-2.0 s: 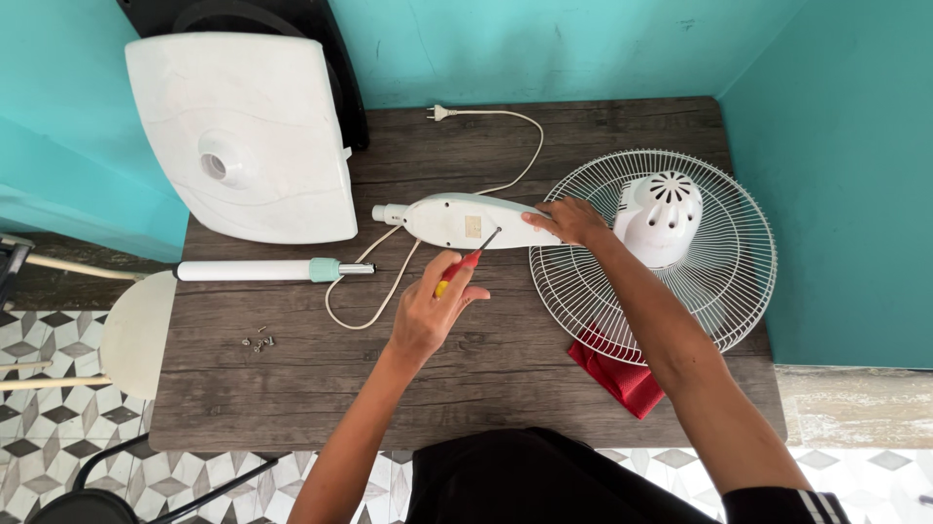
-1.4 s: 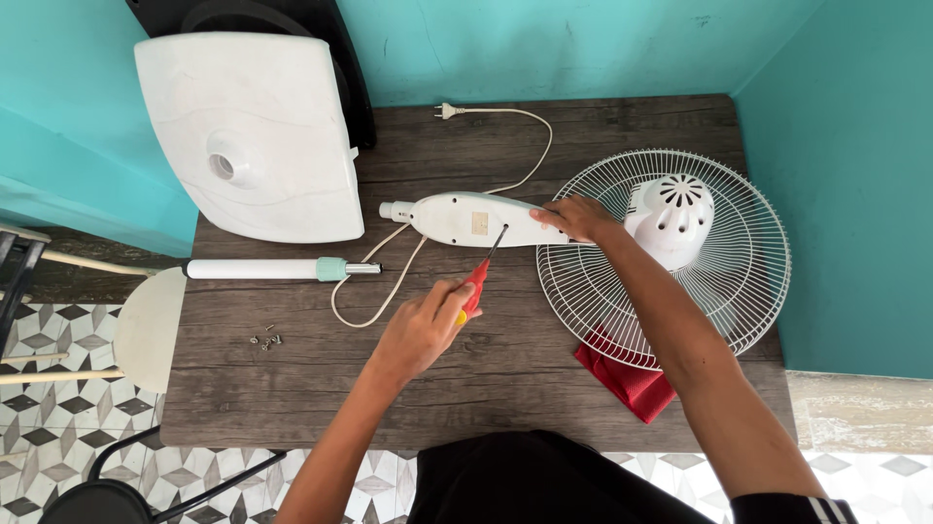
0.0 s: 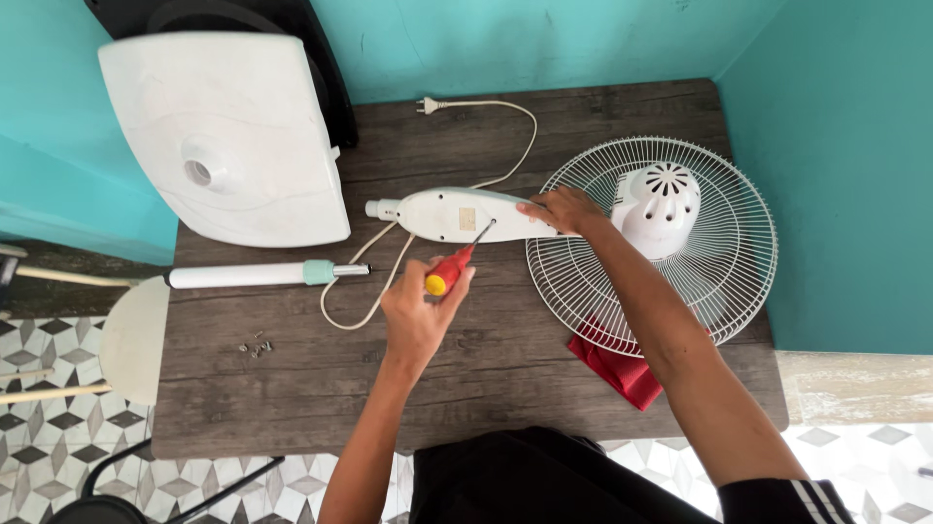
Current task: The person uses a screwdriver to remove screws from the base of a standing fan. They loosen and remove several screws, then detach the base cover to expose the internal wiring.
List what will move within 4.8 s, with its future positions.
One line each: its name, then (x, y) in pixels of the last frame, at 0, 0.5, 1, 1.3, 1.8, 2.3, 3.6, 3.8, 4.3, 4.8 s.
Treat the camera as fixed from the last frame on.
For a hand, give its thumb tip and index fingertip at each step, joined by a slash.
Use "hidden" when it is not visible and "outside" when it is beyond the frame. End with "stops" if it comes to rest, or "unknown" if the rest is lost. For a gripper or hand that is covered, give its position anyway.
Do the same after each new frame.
left hand: (470, 272)/(438, 272) (468, 280)/(450, 260) (459, 292)/(446, 267) (469, 291)/(437, 283) (462, 305)/(468, 288) (471, 293)/(441, 289) (477, 285)/(439, 297) (481, 291)/(450, 281) (463, 302)/(470, 277) (471, 295)/(436, 276)

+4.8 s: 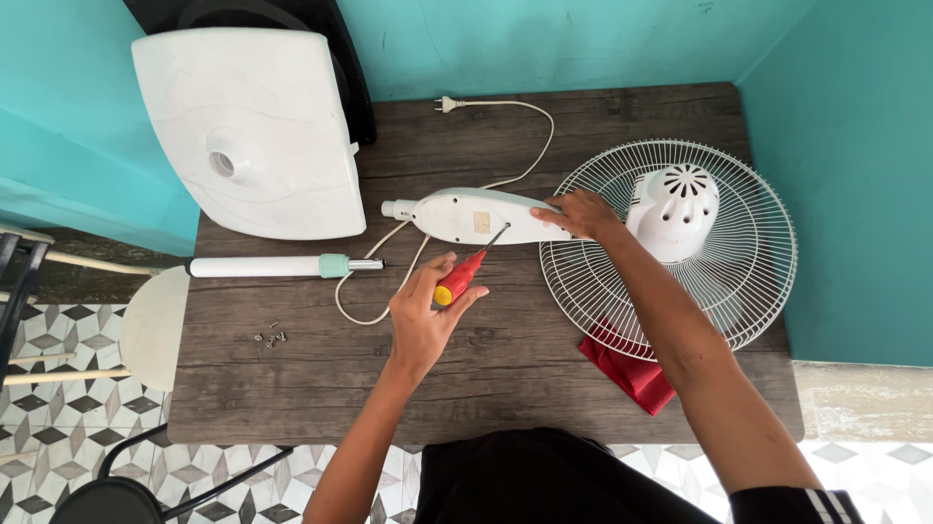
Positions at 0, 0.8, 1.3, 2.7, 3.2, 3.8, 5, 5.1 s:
red screwdriver with yellow cap: (474, 262) (475, 271) (475, 258) (480, 219) (459, 206) (464, 183) (462, 215) (460, 216)
left hand: (484, 291)/(450, 272) (473, 303)/(459, 286) (484, 291)/(471, 264) (460, 231)/(463, 213) (455, 211)/(434, 186) (482, 181)/(454, 170) (480, 239)/(447, 205) (462, 244)/(441, 203)

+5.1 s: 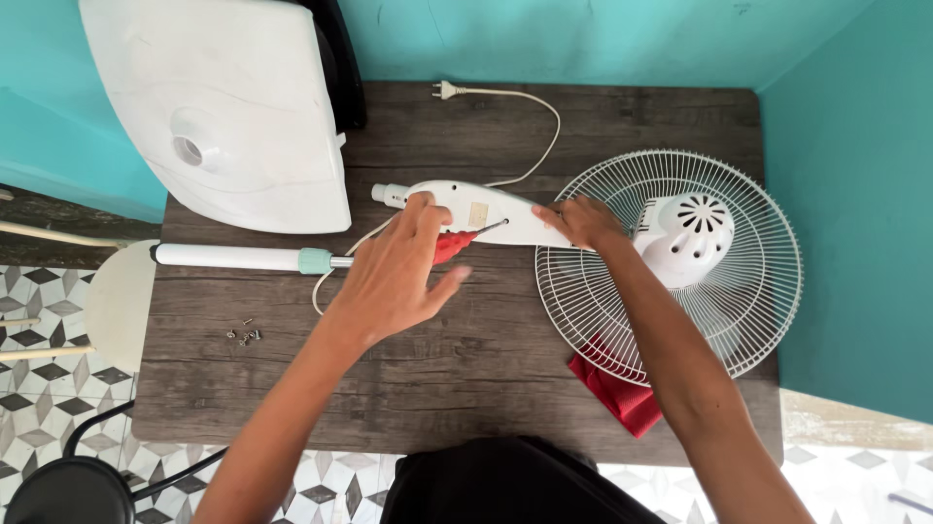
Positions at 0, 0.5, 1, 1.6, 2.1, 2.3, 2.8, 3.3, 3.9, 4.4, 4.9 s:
red screwdriver with yellow cap: (459, 240) (456, 240) (474, 251) (469, 267) (482, 264) (484, 292) (458, 258) (459, 253) (457, 267) (468, 272) (483, 272)
white fan body with wire grille: (519, 220) (520, 220) (520, 225) (521, 229) (522, 235) stops
left hand: (459, 270)/(439, 225) (451, 267)/(424, 237) (488, 270)/(471, 248) (464, 295)/(465, 269) (504, 280)/(477, 256) (494, 314)/(494, 289) (465, 270)/(436, 255) (467, 284)/(461, 249) (471, 260)/(436, 268) (472, 300)/(472, 267) (505, 271)/(470, 250)
right hand: (533, 205)/(547, 223) (536, 209)/(547, 223) (535, 213)/(547, 219) (534, 216)/(553, 234) (534, 223)/(549, 238) stops

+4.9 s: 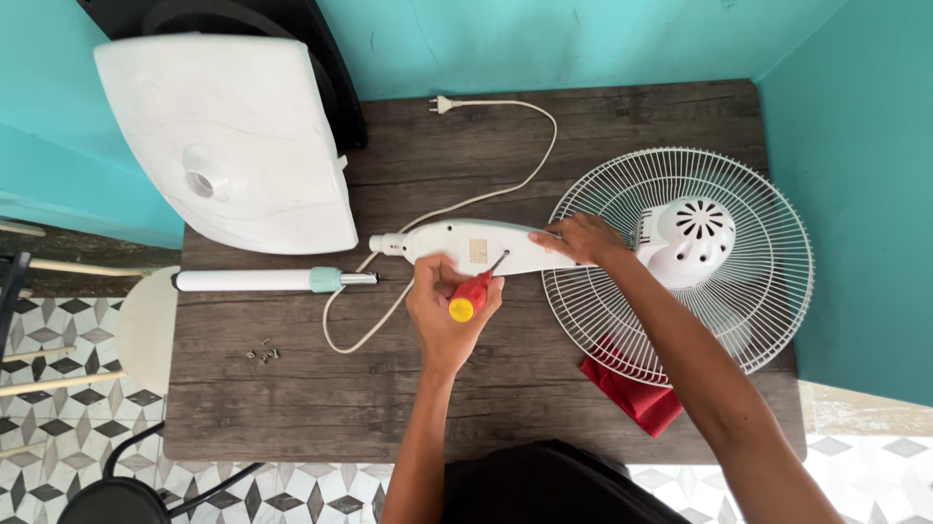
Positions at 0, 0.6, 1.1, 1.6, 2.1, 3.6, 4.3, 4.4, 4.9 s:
red screwdriver with yellow cap: (478, 287) (463, 288) (460, 295) (469, 282) (469, 293) (459, 266) stops
left hand: (499, 285)/(465, 266) (483, 295)/(460, 279) (493, 294)/(478, 273) (477, 290)/(469, 267) (500, 293)/(472, 256) (470, 287)/(424, 274) (471, 273)/(438, 265) (470, 281)/(466, 254) (463, 271)/(425, 274)

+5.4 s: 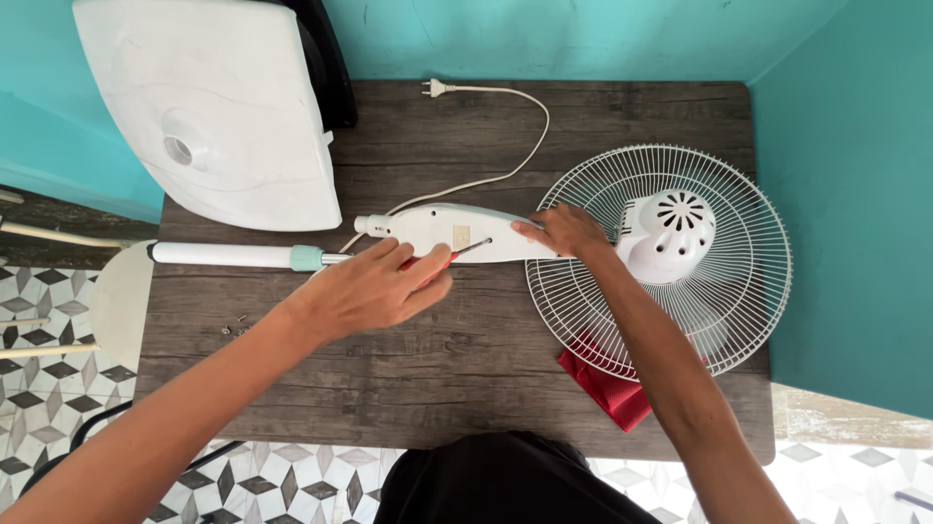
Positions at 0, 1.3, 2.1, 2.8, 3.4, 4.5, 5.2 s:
red screwdriver with yellow cap: (442, 259) (446, 264) (439, 281) (439, 290) (428, 290) (419, 301) (419, 313)
left hand: (416, 281)/(431, 270) (446, 288)/(427, 266) (409, 302)/(415, 292) (435, 332)/(420, 304) (410, 326)/(388, 309) (393, 339)/(394, 302) (397, 345)/(375, 351)

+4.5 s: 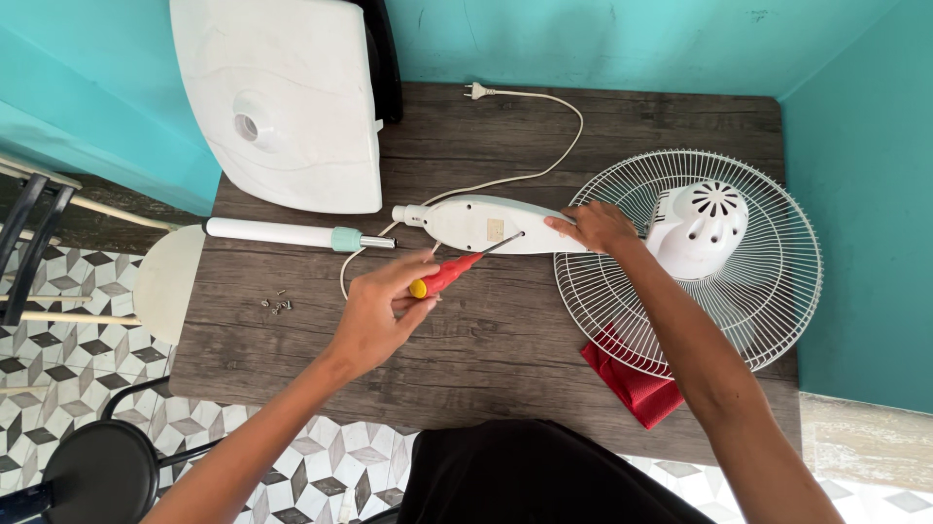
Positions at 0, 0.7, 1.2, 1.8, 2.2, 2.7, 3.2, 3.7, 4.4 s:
red screwdriver with yellow cap: (461, 266) (459, 280) (449, 285) (447, 279) (447, 281) (442, 287) (435, 289) (451, 272) (513, 262)
small metal screw: hidden hidden hidden hidden hidden hidden (525, 241) (564, 177) (545, 126)
left hand: (434, 299)/(437, 265) (436, 307)/(413, 313) (418, 303)/(407, 304) (412, 301)/(404, 303) (412, 303)/(403, 303) (404, 313)/(398, 313) (379, 319)/(377, 308) (393, 318)/(398, 311) (486, 332)/(496, 322)
right hand: (546, 219)/(562, 218) (546, 221)/(565, 214) (547, 221)/(565, 214) (546, 223)/(566, 213) (546, 223)/(565, 215) (547, 223)/(566, 214) (547, 231)/(565, 214) (547, 239)/(554, 218) (504, 297)/(517, 255)

